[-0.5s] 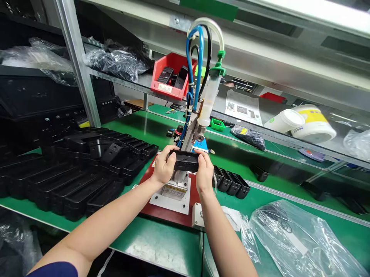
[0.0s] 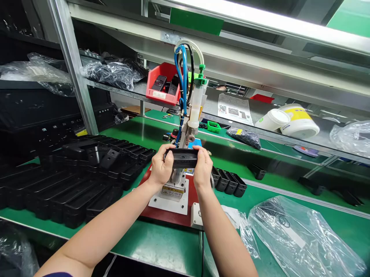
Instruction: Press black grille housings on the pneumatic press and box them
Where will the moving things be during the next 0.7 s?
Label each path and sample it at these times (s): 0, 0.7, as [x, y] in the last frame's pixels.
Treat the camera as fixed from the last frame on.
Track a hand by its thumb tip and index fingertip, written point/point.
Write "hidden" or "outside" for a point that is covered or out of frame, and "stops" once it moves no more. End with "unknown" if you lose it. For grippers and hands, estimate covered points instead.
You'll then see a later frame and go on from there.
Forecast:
black grille housing: [184, 158] [194, 216]
left hand: [170, 152]/[175, 149] [191, 228]/[199, 209]
right hand: [201, 150]/[192, 149] [196, 206]/[192, 196]

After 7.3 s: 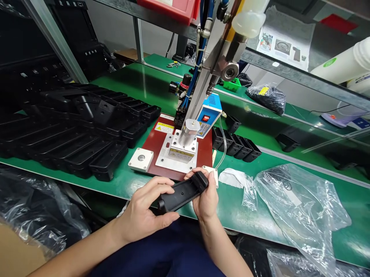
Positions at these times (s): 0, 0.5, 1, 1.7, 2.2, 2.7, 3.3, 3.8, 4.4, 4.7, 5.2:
black grille housing: [182, 193] [176, 186] [175, 186] [173, 191] [175, 187] [176, 182] [194, 125] [195, 123] [194, 126] stops
left hand: [176, 211]/[174, 193] [169, 193]/[167, 184] [162, 173]/[166, 184] [160, 185]/[160, 192] [167, 191]/[166, 190] [171, 169]/[170, 177] [184, 116]/[185, 115] [184, 115]/[190, 115] [182, 120]/[189, 118] [182, 121]/[188, 119] [181, 113]/[187, 115]
right hand: [213, 170]/[195, 171] [210, 172]/[190, 167] [195, 179]/[187, 166] [189, 177]/[183, 172] [196, 173]/[192, 169] [190, 191]/[198, 165] [207, 127]/[209, 117] [209, 127]/[211, 119] [206, 133]/[208, 125] [206, 134]/[208, 125] [202, 140]/[207, 128]

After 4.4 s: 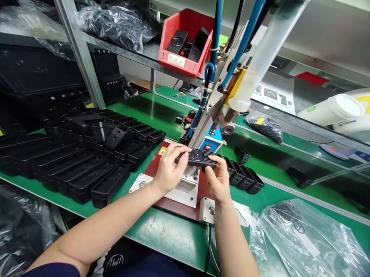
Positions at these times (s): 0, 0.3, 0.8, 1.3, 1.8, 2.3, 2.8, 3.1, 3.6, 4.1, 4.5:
left hand: [186, 153]/[192, 151] [186, 153]/[191, 151] [185, 146]/[191, 147] [152, 183]/[152, 172] [144, 190]/[146, 181] stops
right hand: [207, 166]/[210, 158] [207, 166]/[209, 158] [203, 171]/[208, 160] [251, 191]/[249, 188] [253, 208]/[253, 206] [246, 202]/[246, 203] [246, 202]/[245, 207] [248, 203]/[246, 208] [250, 202]/[248, 207] [248, 202]/[246, 207] [246, 202]/[245, 207]

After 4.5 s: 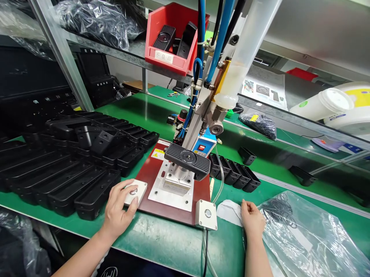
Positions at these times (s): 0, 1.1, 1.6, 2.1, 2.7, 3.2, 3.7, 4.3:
clear plastic bag of black rings: [306, 235] [306, 235] [311, 243] [312, 239] [315, 238] [313, 236] [310, 233] [306, 230]
right hand: [243, 201]/[242, 206] [245, 200]/[243, 206] [270, 223]/[269, 225] [277, 234]/[281, 226] [276, 225]/[282, 218] [274, 218]/[283, 216] unknown

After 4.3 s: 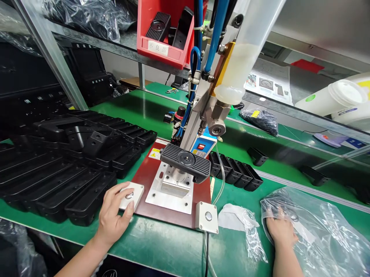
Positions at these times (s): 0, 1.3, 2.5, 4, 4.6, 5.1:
small black ring: hidden [305, 202] [186, 156] [189, 158] stops
right hand: [269, 207]/[279, 207] [307, 208]/[302, 206] [181, 168]/[181, 150] [194, 199]/[190, 197] [207, 224]/[204, 215] [208, 229]/[205, 223]

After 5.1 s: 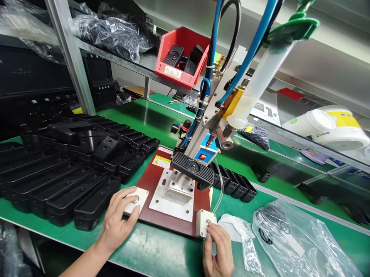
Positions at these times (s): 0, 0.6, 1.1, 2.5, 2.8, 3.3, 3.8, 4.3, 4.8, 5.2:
left hand: [136, 205]/[138, 199] [135, 205]/[137, 197] [133, 200]/[134, 192] stops
right hand: [209, 237]/[206, 229] [218, 233]/[218, 222] [212, 221]/[209, 220] stops

